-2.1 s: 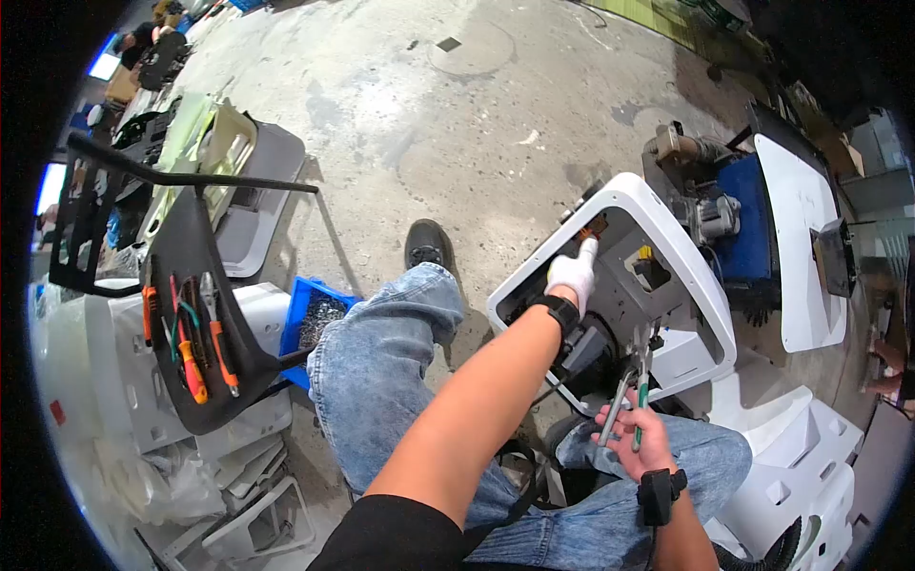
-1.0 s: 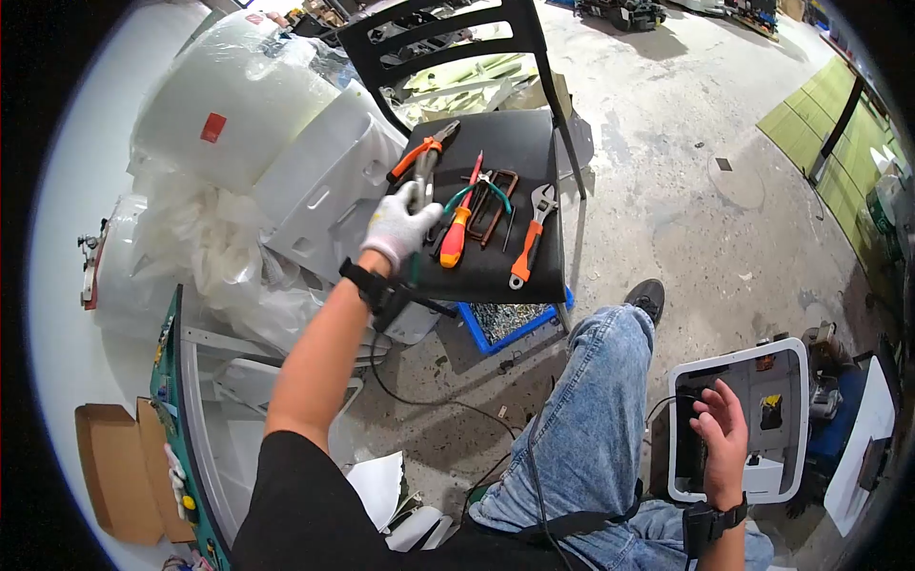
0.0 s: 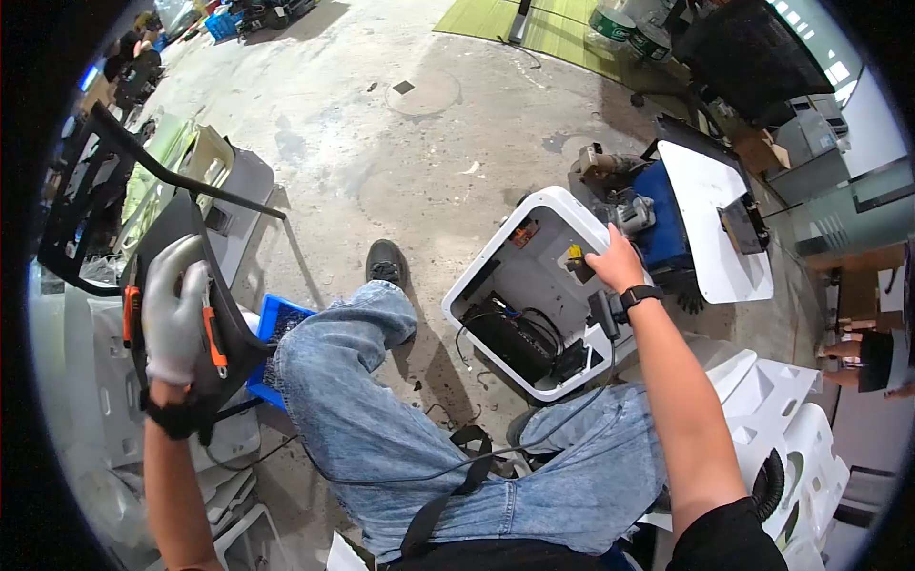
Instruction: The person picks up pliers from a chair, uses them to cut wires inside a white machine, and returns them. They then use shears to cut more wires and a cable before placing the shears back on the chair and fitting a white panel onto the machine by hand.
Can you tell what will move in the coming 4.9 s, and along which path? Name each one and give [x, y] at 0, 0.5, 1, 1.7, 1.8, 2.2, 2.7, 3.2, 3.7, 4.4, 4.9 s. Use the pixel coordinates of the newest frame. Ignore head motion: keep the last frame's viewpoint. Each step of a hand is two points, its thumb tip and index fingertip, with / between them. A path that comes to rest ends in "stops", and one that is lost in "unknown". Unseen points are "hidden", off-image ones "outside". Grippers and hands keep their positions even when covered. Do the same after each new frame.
white machine housing: [543, 294] [541, 295] [539, 304] [542, 308] [542, 307] [544, 323] [537, 352] [540, 348] [543, 347] stops
left hand: [192, 269]/[193, 242] [450, 232]/[446, 222] [465, 249]/[472, 241] [475, 252]/[476, 253] [475, 252]/[476, 255] [462, 269]/[463, 270] [439, 300]/[442, 302] [445, 294]/[443, 296] [446, 282]/[440, 298] [441, 291]/[437, 303] [442, 292]/[439, 296]
right hand: [592, 255]/[610, 225] [598, 257]/[594, 233] [579, 299]/[570, 257] [571, 310]/[562, 266] [571, 311]/[561, 267] [469, 341]/[468, 338] [465, 331]/[468, 324] [463, 327]/[476, 319] [467, 335]/[476, 327] [464, 333]/[470, 325] [472, 342]/[477, 334]

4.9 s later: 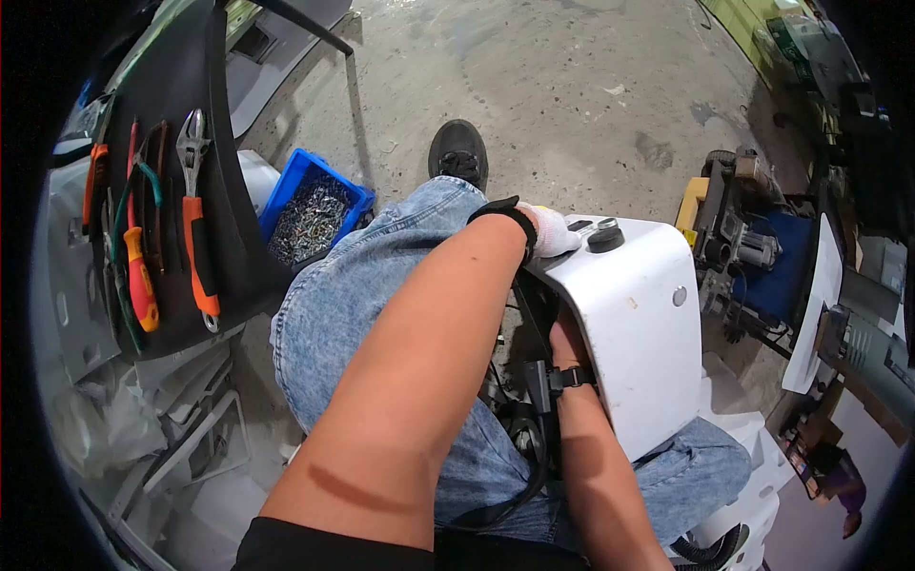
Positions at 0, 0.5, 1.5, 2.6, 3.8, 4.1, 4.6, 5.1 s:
left hand: [572, 247]/[555, 242] [587, 235]/[560, 238] [590, 243]/[576, 235] [561, 224]/[542, 249] [522, 187]/[534, 171] [548, 224]/[525, 225] [582, 240]/[559, 239] [582, 246]/[562, 243]

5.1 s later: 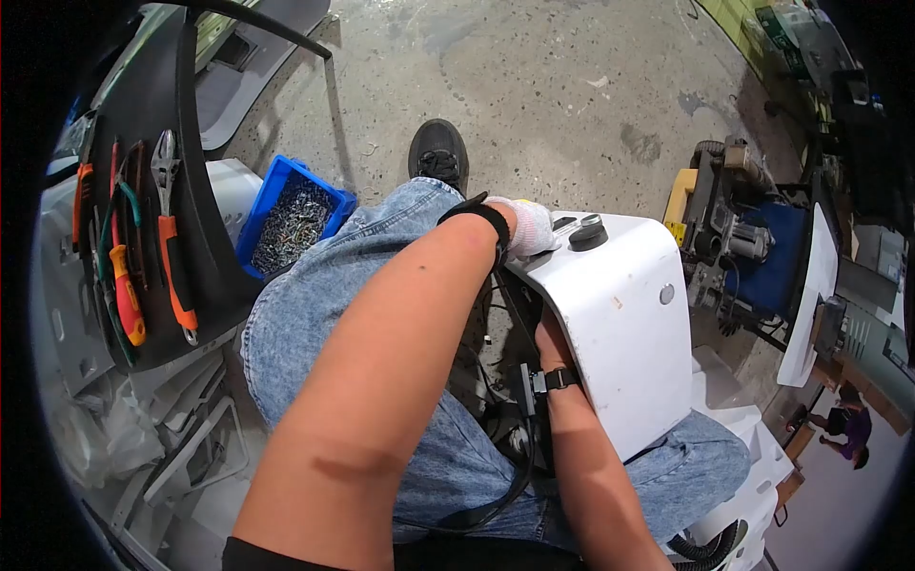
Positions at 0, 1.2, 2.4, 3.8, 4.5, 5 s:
small yellow button cap: hidden [543, 248] hidden [478, 193] stops
left hand: [562, 245]/[542, 241] [561, 237]/[538, 235] [559, 246]/[534, 245] [538, 233]/[518, 242] [509, 251]/[500, 241] [564, 245]/[539, 243]

